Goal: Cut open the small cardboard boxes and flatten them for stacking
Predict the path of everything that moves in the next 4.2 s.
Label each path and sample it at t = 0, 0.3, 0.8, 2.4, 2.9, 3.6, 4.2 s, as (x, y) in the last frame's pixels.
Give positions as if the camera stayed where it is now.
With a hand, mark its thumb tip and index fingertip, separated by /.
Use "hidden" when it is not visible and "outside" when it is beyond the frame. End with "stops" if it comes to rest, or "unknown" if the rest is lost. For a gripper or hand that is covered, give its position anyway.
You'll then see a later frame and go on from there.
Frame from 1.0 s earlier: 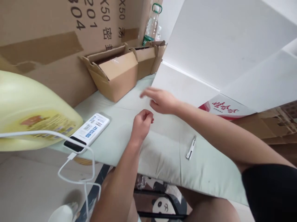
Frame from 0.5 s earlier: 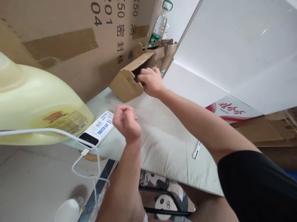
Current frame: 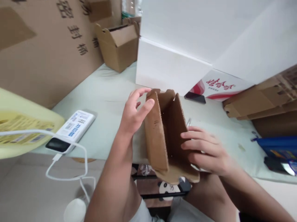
small brown cardboard box: (168, 136) (180, 134) (175, 128) (182, 116) (192, 118) (188, 121) (188, 121)
white utility knife: (189, 123) (189, 123) (189, 123) hidden hidden (191, 126) (227, 117)
left hand: (154, 100)/(151, 92) (166, 106)/(158, 97) (166, 101)/(162, 97) unknown
right hand: (188, 157)/(191, 163) (210, 144)/(204, 152) (199, 145)/(202, 139) (201, 125)/(194, 112) (202, 130)/(207, 113) (190, 131)/(189, 123) (224, 117)/(219, 111)

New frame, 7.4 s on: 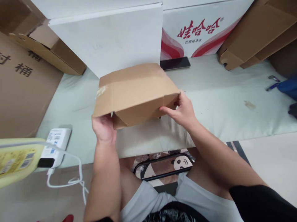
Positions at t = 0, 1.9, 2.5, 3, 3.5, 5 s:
small brown cardboard box: (137, 96) (146, 116) (131, 86) (287, 15) outside (266, 8)
left hand: (93, 107)/(114, 102) (114, 110)/(114, 105) (92, 102)/(96, 102) (97, 103)/(101, 103) (97, 104)/(100, 106) (118, 100)/(119, 102)
right hand: (158, 109)/(168, 101) (166, 103)/(168, 92) (166, 108)/(161, 99) (253, 89)/(274, 83) outside unknown

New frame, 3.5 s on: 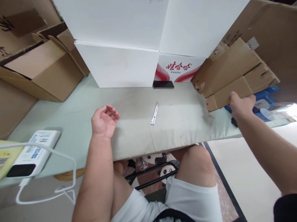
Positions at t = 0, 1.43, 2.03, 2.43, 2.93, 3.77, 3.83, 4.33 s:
small brown cardboard box: (237, 74) (209, 67) (211, 60) (213, 57) hidden hidden hidden hidden
small brown cardboard box: (43, 71) (43, 71) (43, 71) (43, 71) (43, 71) (66, 80) (66, 79) (126, 139)
left hand: (106, 106)/(108, 109) (122, 106)/(122, 108) (132, 114)/(131, 118) (133, 114)/(132, 118) (118, 115)/(119, 119) (91, 121)/(93, 124) (86, 120)/(88, 123) (44, 120)/(43, 113)

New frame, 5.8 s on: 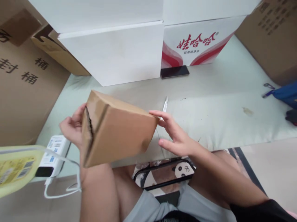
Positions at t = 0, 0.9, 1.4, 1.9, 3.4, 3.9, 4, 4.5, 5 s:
small brown cardboard box: (118, 128) (143, 110) (147, 109) (158, 114) (159, 111) (133, 103) (134, 103) (138, 104) (144, 100)
white utility knife: (165, 107) (165, 107) (170, 108) (200, 96) (210, 155) (173, 110) (165, 115) stops
right hand: (157, 142)/(150, 118) (164, 127)/(152, 110) (167, 118)/(166, 115) (185, 99)/(188, 92) (191, 132)/(181, 135) (178, 114)/(170, 102) (178, 114)/(169, 104) (166, 122)/(161, 108) (166, 113)/(177, 107)

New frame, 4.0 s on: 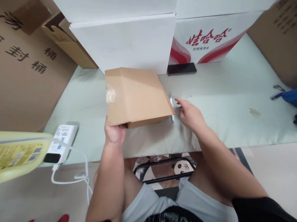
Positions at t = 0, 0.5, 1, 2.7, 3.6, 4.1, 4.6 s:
small brown cardboard box: (138, 97) (144, 99) (151, 94) (151, 134) (151, 99) (286, 63) (244, 37)
left hand: (109, 109)/(120, 111) (100, 108)/(117, 98) (107, 106)/(122, 112) (99, 124)/(105, 119) (118, 101)/(118, 101) (137, 106)/(137, 109) (142, 106)/(141, 111)
right hand: (182, 111)/(174, 101) (171, 117)/(166, 103) (172, 108)/(182, 103) (182, 113)/(172, 108) (172, 124)/(170, 121) (285, 107)/outside (240, 64)/(245, 57)

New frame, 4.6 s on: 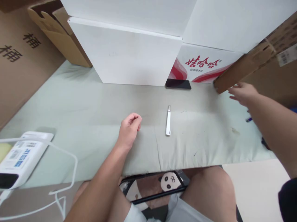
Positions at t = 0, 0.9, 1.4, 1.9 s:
small brown cardboard box: (61, 37) (61, 37) (62, 42) (111, 140)
left hand: (141, 119)/(140, 123) (77, 120)/(80, 125) (72, 114)/(73, 121) unknown
right hand: (227, 90)/(231, 85) (101, 105)/(95, 100) (52, 44)/(59, 45) (145, 153)/(133, 162)

